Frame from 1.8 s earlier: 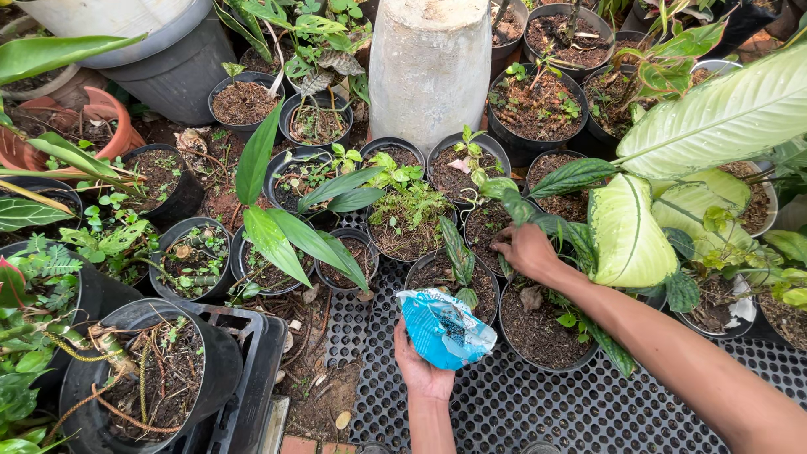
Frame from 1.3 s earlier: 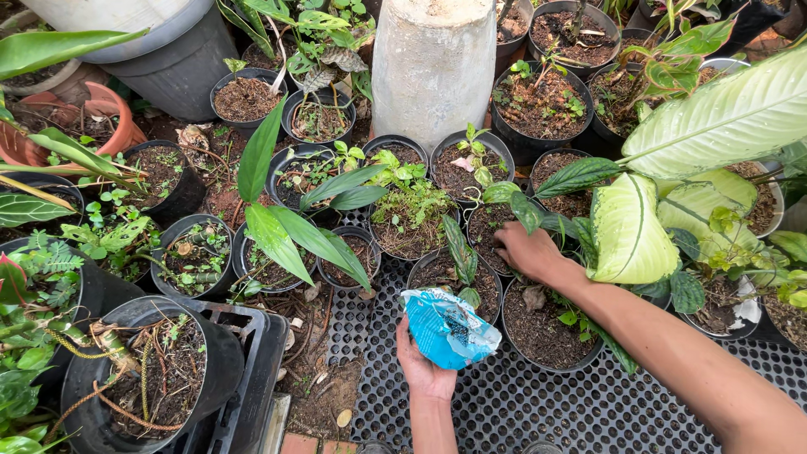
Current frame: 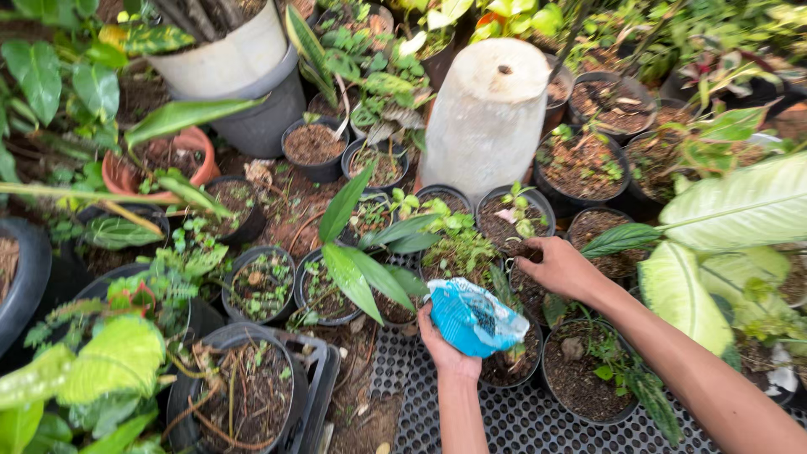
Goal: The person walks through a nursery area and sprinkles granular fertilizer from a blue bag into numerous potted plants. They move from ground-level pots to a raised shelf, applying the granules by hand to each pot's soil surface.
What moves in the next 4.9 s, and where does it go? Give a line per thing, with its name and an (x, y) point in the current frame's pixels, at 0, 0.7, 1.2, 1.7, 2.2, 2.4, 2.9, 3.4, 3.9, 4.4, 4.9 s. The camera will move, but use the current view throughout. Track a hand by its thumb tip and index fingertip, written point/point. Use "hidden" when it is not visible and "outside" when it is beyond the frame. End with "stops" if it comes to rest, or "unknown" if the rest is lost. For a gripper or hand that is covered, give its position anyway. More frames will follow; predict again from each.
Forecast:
blue fertilizer bag: (474, 318) (473, 228) (475, 222) (475, 224) (482, 223) (478, 229) (484, 232) (480, 228) stops
left hand: (424, 306)/(447, 291) (438, 220)/(462, 204) (442, 213)/(469, 199) (440, 210)/(467, 195) (444, 214)/(474, 198) (442, 217)/(469, 204) (444, 218)/(471, 210) (447, 215)/(470, 211) (446, 216)/(468, 212) (444, 217)/(464, 213) (438, 219)/(459, 212)
right hand: (513, 260)/(523, 240) (529, 230)/(512, 224) (520, 241)/(510, 224) (509, 226)/(513, 225) (528, 230)/(515, 214) (534, 208)/(536, 195) (547, 199)/(535, 183) (508, 212)/(502, 202) (502, 224)/(501, 224) (500, 226)/(494, 223) (526, 195)/(525, 193)

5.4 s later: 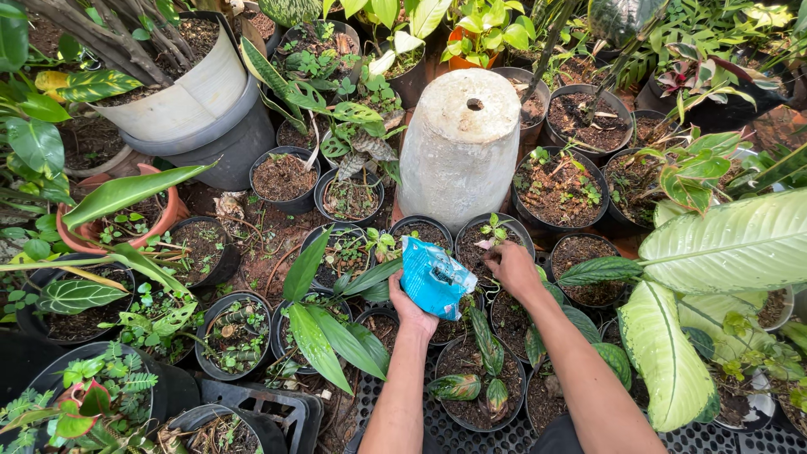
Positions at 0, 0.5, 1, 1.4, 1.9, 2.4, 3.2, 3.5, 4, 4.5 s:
blue fertilizer bag: (435, 279) (440, 278) (454, 276) (470, 270) (497, 275) (494, 273) (503, 276) (505, 278) (491, 273) (490, 267)
left hand: (397, 271)/(421, 260) (402, 268)/(425, 260) (415, 264)/(437, 257) (435, 255)/(463, 238) (463, 251)/(497, 239) (458, 250)/(489, 244) (470, 250)/(494, 250) (470, 250)/(495, 252) (458, 249)/(483, 248) (451, 249)/(473, 249)
right hand: (487, 262)/(490, 256) (504, 281)/(488, 261) (506, 279)/(495, 257) (539, 243)/(529, 229) (559, 269)/(547, 256) (551, 292)/(543, 269) (556, 288)/(542, 274) (560, 245)/(569, 236) (529, 275)/(529, 260) (532, 254)/(539, 231)

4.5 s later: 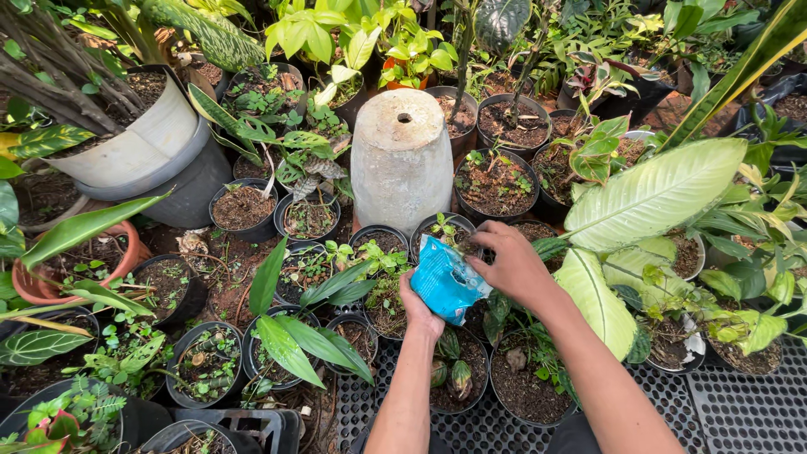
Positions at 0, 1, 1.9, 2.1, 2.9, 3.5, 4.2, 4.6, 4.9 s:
blue fertilizer bag: (446, 280) (429, 286) (438, 281) (439, 283) (460, 292) (458, 287) (518, 322) (545, 344) (599, 401)
left hand: (407, 269)/(429, 265) (395, 277)/(414, 271) (396, 278)/(414, 272) (398, 276)/(417, 270) (421, 271)/(441, 272) (416, 269)/(437, 268) (482, 307)/(517, 293) (512, 324)/(550, 316) (560, 370)/(611, 368)
right hand: (469, 262)/(472, 240) (454, 290)/(449, 275) (483, 241)/(480, 233) (499, 267)/(503, 259) (515, 277)/(500, 269) (522, 291)/(514, 267) (624, 309)/(610, 296) (666, 354)/(646, 340) (666, 360)/(647, 352)

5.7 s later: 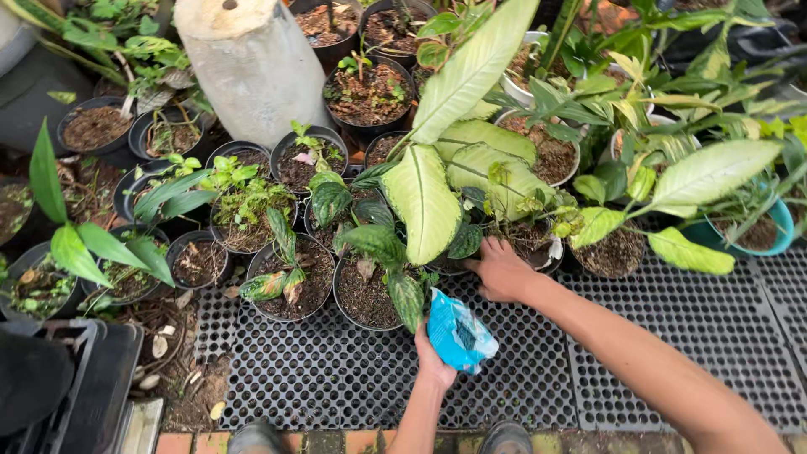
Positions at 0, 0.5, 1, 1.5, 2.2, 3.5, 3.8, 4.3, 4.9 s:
blue fertilizer bag: (459, 333) (471, 344) (469, 345) (459, 339) (461, 341) (452, 344) (453, 345) (464, 340) (468, 340)
left hand: (426, 317)/(454, 309) (432, 327)/(455, 324) (430, 326)/(452, 322) (420, 325)/(449, 317) (422, 327)/(450, 319) (424, 330)/(449, 324) (423, 331)/(447, 324) (427, 329)/(455, 322) (430, 328)/(457, 321)
right hand: (487, 292)/(468, 262) (487, 285)/(474, 267) (490, 279)/(486, 256) (500, 303)/(492, 272) (501, 295)/(498, 282) (471, 345)/(472, 332) (472, 347)/(473, 339) (468, 301)/(466, 296) (473, 263)/(473, 253)

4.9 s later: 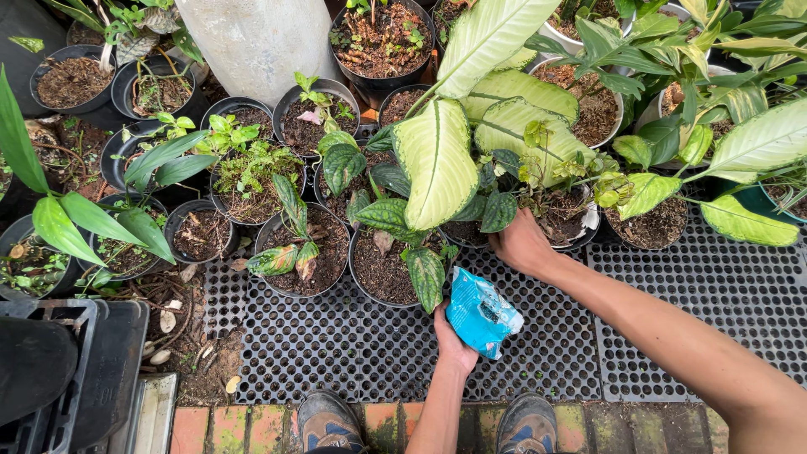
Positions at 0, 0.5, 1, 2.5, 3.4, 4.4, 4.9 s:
blue fertilizer bag: (480, 313) (481, 313) (482, 310) (507, 297) (527, 294) (505, 279) (507, 281)
left hand: (442, 301)/(469, 294) (443, 300)/(470, 293) (443, 298)/(472, 292) (470, 286)/(496, 278) (487, 278)/(513, 275) (466, 263)/(492, 258) (478, 263)/(503, 263)
right hand: (492, 234)/(491, 224) (511, 259)/(485, 227) (504, 258)/(480, 224) (541, 259)/(548, 218) (547, 257)/(538, 220) (558, 268)/(552, 257) (539, 282)/(538, 268)

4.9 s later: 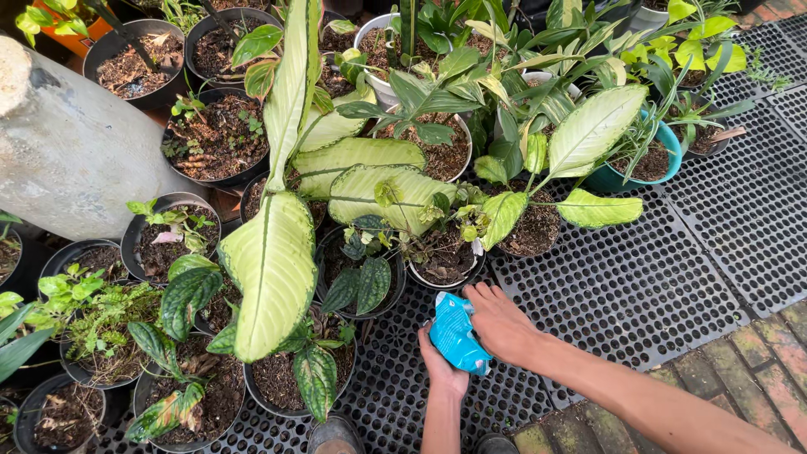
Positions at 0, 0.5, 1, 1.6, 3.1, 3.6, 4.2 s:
blue fertilizer bag: (458, 334) (457, 335) (469, 343) (493, 355) (477, 346) (476, 360) (506, 299)
left hand: (425, 324)/(449, 315) (423, 329)/(446, 316) (428, 336)/(454, 323) (449, 340)/(479, 331) (434, 334)/(461, 326) (434, 345)/(462, 334) (445, 274)/(489, 259)
right hand: (483, 335)/(479, 319) (477, 338)/(471, 328) (481, 268)/(485, 261) (476, 269)/(485, 251) (490, 299)/(464, 268) (497, 302)/(472, 271) (534, 317)/(517, 302)

